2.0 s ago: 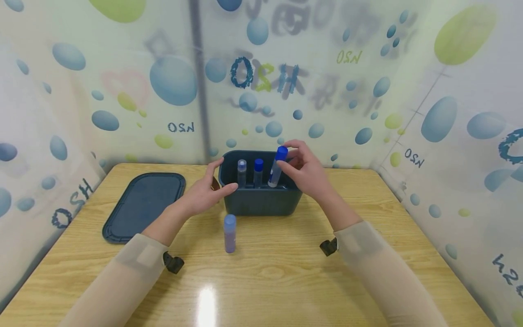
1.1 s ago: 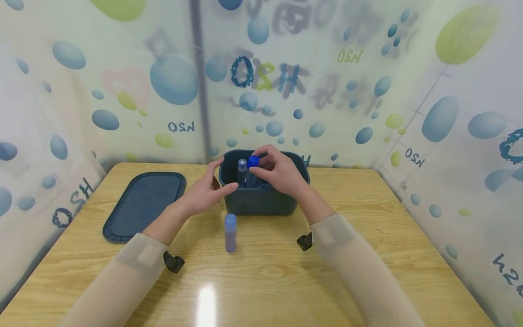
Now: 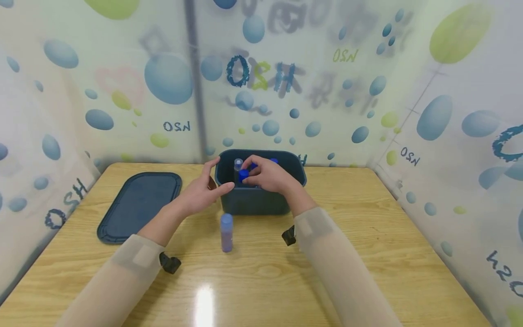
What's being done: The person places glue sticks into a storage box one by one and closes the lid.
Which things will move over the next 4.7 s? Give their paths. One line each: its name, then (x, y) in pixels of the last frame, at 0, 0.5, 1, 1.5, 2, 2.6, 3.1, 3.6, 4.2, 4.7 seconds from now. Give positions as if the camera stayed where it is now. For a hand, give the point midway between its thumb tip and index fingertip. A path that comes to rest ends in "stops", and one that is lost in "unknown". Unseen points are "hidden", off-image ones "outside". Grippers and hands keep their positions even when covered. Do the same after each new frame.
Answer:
right hand: (238, 176) (237, 175) (237, 174) (236, 172) (237, 168) (241, 159) (235, 159) (232, 191) (224, 230) (223, 226)

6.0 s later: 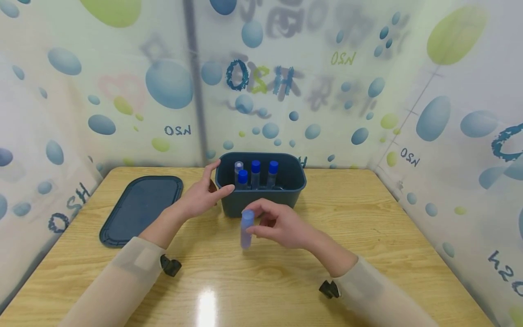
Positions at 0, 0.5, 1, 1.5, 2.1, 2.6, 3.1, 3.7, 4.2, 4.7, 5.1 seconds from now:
purple glue stick with light blue cap: (247, 229) (269, 204) (284, 175) (287, 166) (274, 171) (263, 171) (259, 172) (259, 178) stops
right hand: (243, 224) (267, 197) (283, 165) (285, 156) (271, 163) (258, 163) (255, 166) (254, 172) stops

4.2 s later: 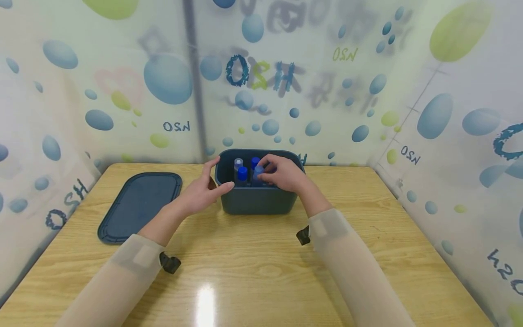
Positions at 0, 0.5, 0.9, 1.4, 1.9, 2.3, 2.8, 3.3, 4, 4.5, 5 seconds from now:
left hand: (221, 170) (221, 170) (221, 170) (221, 170) (221, 169) (221, 169) (221, 169) (221, 170) (215, 167) (187, 182) (157, 193)
right hand: (254, 173) (253, 174) (253, 174) (253, 172) (254, 166) (272, 150) (297, 164) (296, 172) stops

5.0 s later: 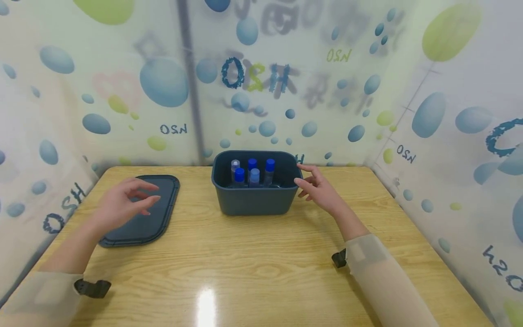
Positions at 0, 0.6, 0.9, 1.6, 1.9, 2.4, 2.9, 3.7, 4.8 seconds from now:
dark blue storage box lid: (142, 211) (142, 211) (142, 211) (139, 210) (138, 211) (138, 208) (141, 201) (156, 189) (204, 147)
left hand: (155, 195) (111, 210) (103, 218) (98, 222) (95, 220) (96, 215) (104, 206) (116, 189) (167, 148)

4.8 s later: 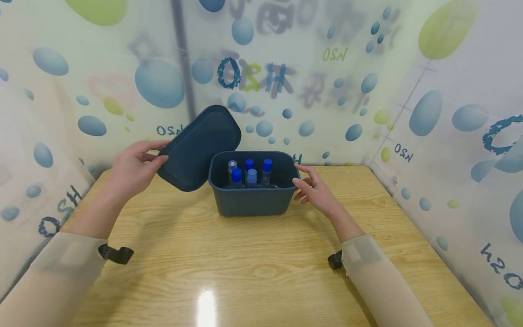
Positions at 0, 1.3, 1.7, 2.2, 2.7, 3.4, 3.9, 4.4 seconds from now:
dark blue storage box lid: (199, 148) (242, 136) (253, 141) (258, 147) (258, 156) (254, 166) stops
left hand: (163, 149) (209, 135) (220, 140) (222, 149) (221, 163) (222, 186) (221, 189) (221, 192)
right hand: (291, 172) (293, 163) (293, 137) (288, 145) (289, 161) (289, 179) (290, 183) (289, 185)

